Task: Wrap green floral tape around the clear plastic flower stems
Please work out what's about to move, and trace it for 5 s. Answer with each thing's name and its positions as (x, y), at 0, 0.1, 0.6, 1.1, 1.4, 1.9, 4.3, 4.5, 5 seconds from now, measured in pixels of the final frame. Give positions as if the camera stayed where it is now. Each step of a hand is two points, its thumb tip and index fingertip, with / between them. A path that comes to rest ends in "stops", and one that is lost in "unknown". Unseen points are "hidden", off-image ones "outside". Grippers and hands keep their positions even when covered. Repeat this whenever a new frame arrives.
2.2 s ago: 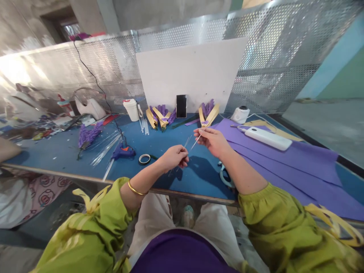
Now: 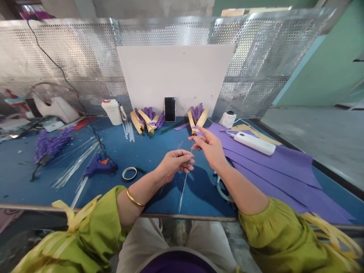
thin clear plastic stem: (186, 175) (186, 175) (186, 174) (194, 162) (195, 169) (198, 164) (203, 166) (200, 159) (202, 166)
left hand: (194, 155)/(193, 158) (194, 155)/(193, 157) (194, 153)/(192, 155) (189, 147)/(188, 150) (185, 146)/(183, 147) (179, 144)/(177, 144) unknown
right hand: (195, 138)/(194, 128) (194, 139)/(190, 136) (189, 143)/(187, 144) (194, 136)/(194, 136) (193, 139)/(192, 140) (196, 139)/(194, 142) (194, 142)/(194, 145) (195, 144)/(193, 147) (195, 138)/(194, 138)

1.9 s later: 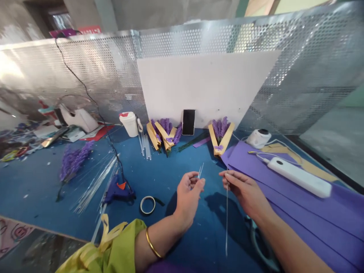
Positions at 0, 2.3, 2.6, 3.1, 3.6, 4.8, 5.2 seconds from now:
roll of dark green floral tape: (148, 206) (148, 206) (148, 206) (148, 206) (148, 206) (187, 188) (190, 189)
thin clear plastic stem: (227, 209) (232, 210) (228, 198) (233, 211) (233, 222) hidden (207, 171)
right hand: (224, 174)/(221, 174) (222, 177)/(219, 177) (222, 177)/(218, 177) (224, 174)/(222, 171) (216, 180)/(213, 173) (250, 168)/(244, 164) (217, 177)/(211, 173)

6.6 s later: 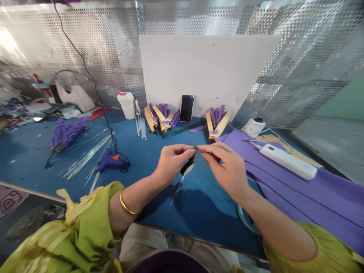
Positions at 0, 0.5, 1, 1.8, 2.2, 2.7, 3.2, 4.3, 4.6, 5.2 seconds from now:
roll of dark green floral tape: (188, 168) (192, 171) (190, 169) (187, 168) (189, 171) (191, 174) (185, 164) (180, 172) stops
thin clear plastic stem: (199, 148) (200, 149) hidden hidden (247, 175) (251, 175) (199, 147) (203, 196) (202, 196) (202, 201)
left hand: (197, 150)/(197, 154) (197, 153)/(199, 154) (196, 152)/(198, 155) (197, 152)/(197, 156) (197, 153)/(197, 159) (197, 154)/(198, 158) (190, 143)/(191, 147) (198, 162)/(197, 163) (197, 163)/(196, 164) (193, 164)/(197, 161)
right hand: (204, 153)/(198, 148) (206, 153)/(199, 149) (208, 154)/(198, 149) (203, 154)/(197, 151) (204, 155)/(197, 153) (205, 160)/(196, 155) (209, 154)/(201, 145) (193, 159)/(190, 158) (192, 162)/(191, 160) (191, 165)/(192, 162)

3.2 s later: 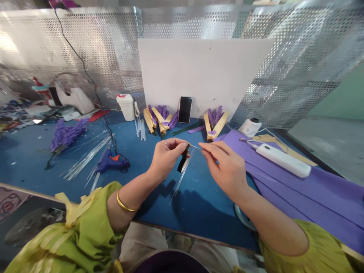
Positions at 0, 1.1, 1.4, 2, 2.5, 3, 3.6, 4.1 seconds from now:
roll of dark green floral tape: (184, 164) (179, 172) (179, 173) (179, 174) (183, 166) (178, 165) (172, 175) (172, 176)
thin clear plastic stem: (196, 147) (201, 195) (200, 195) (201, 200) (206, 208) (208, 195) (205, 194) (204, 194)
left hand: (188, 143)/(189, 147) (196, 161)/(195, 163) (195, 162)/(194, 164) (191, 163)/(195, 161) (191, 166)/(191, 168) (185, 171)/(193, 165) (192, 157)/(191, 161) (195, 157)/(193, 162)
right hand: (206, 153)/(198, 145) (191, 159)/(188, 157) (190, 161)/(189, 160) (189, 164)/(190, 162) (193, 164)/(193, 162) (199, 156)/(198, 153) (198, 155)/(197, 153) (195, 157)/(194, 156)

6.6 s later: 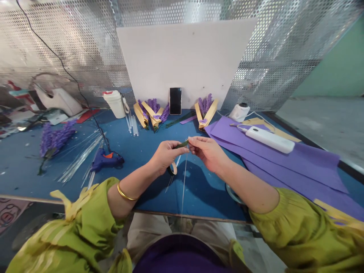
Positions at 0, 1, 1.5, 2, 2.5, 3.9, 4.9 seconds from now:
thin clear plastic stem: (185, 180) (189, 181) (188, 181) (186, 181) (178, 186) (179, 181) (190, 178)
left hand: (193, 150)/(190, 153) (195, 154)/(194, 156) (193, 150)/(188, 156) (194, 153)/(190, 156) (193, 158)/(190, 161) (192, 155)/(189, 159) (195, 154)/(192, 159)
right hand: (188, 139)/(191, 145) (186, 143)/(197, 150) (188, 140)/(188, 141) (187, 139)/(196, 147) (187, 142)/(202, 149) (195, 132)/(190, 141) (189, 142)/(196, 150)

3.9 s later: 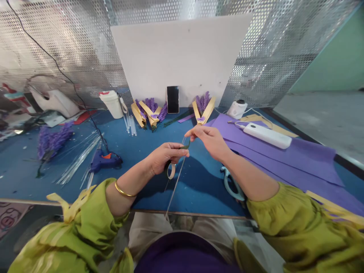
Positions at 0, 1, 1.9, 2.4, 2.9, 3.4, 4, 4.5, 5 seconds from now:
thin clear plastic stem: (177, 179) (188, 176) (190, 179) (192, 181) (185, 177) (182, 177) (189, 179) (185, 178) (181, 177)
left hand: (190, 153)/(187, 157) (193, 152)/(190, 157) (193, 152)/(192, 156) (192, 150)/(191, 155) (189, 147)/(189, 152) (191, 149)/(190, 150) (189, 148)/(190, 151) stops
right hand: (192, 130)/(187, 140) (186, 140)/(193, 148) (185, 140)/(192, 147) (186, 137)/(181, 144) (188, 136)/(187, 141) (185, 140)/(193, 146) (186, 140)/(184, 143) (184, 140)/(192, 146) (185, 140)/(193, 146)

